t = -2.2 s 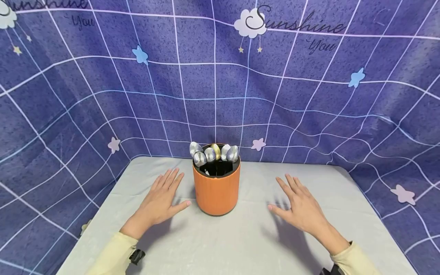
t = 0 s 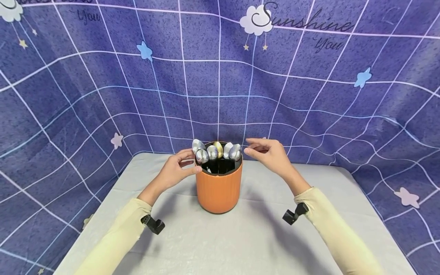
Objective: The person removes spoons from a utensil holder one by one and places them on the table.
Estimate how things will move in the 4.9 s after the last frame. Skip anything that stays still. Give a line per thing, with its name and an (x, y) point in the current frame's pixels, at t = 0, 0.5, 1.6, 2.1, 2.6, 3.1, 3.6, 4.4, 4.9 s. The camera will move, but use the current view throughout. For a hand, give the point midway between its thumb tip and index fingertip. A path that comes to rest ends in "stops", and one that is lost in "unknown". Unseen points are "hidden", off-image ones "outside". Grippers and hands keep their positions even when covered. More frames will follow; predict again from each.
silver spoon: (234, 154) (235, 154) (233, 153) (233, 152) (234, 148) (233, 146) (233, 141) (238, 131) (252, 138)
right hand: (240, 147) (234, 149) (232, 152) (232, 150) (233, 145) (233, 141) (233, 131) (239, 114) (253, 120)

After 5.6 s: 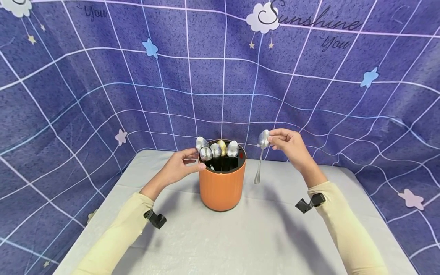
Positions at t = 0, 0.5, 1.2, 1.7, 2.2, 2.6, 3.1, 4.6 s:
silver spoon: (262, 154) (260, 170) (256, 186) (254, 193) (253, 195) (253, 196) (253, 197) (254, 199)
right hand: (263, 137) (260, 153) (256, 168) (253, 175) (251, 177) (251, 180) (251, 182) (254, 167)

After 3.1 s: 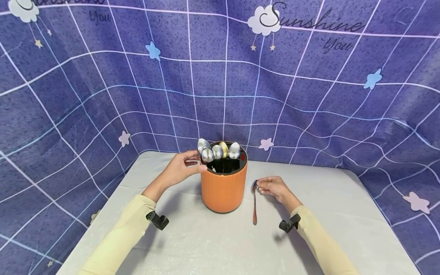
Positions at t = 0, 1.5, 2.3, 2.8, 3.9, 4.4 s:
right hand: (253, 183) (256, 169) (247, 150) (235, 148) stops

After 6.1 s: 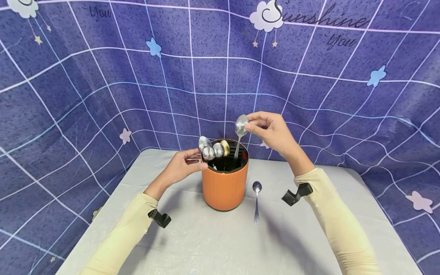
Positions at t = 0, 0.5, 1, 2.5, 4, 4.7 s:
silver spoon: (239, 137) (250, 132) (263, 137) (273, 183) (271, 196) (271, 199)
right hand: (240, 124) (253, 114) (264, 119) (272, 165) (269, 180) (268, 184)

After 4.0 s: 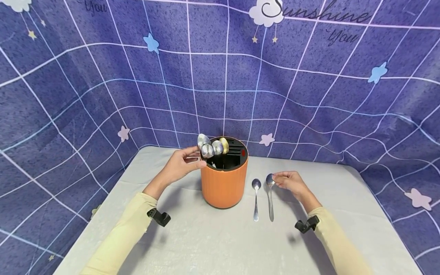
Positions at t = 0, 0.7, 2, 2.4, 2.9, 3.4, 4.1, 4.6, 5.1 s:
right hand: (268, 178) (267, 181) (274, 182) (274, 170) (260, 149) (239, 138) (223, 140) (221, 143) (220, 145)

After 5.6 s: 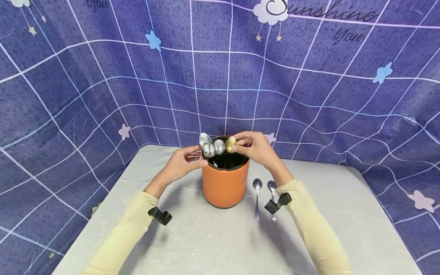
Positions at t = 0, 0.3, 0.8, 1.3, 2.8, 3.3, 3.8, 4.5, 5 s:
gold spoon: (230, 146) (233, 145) (234, 142) (234, 139) (270, 145) (278, 159) (285, 174) (288, 188) (288, 197)
right hand: (226, 145) (229, 142) (232, 136) (232, 128) (271, 128) (279, 142) (285, 157) (286, 170) (285, 179)

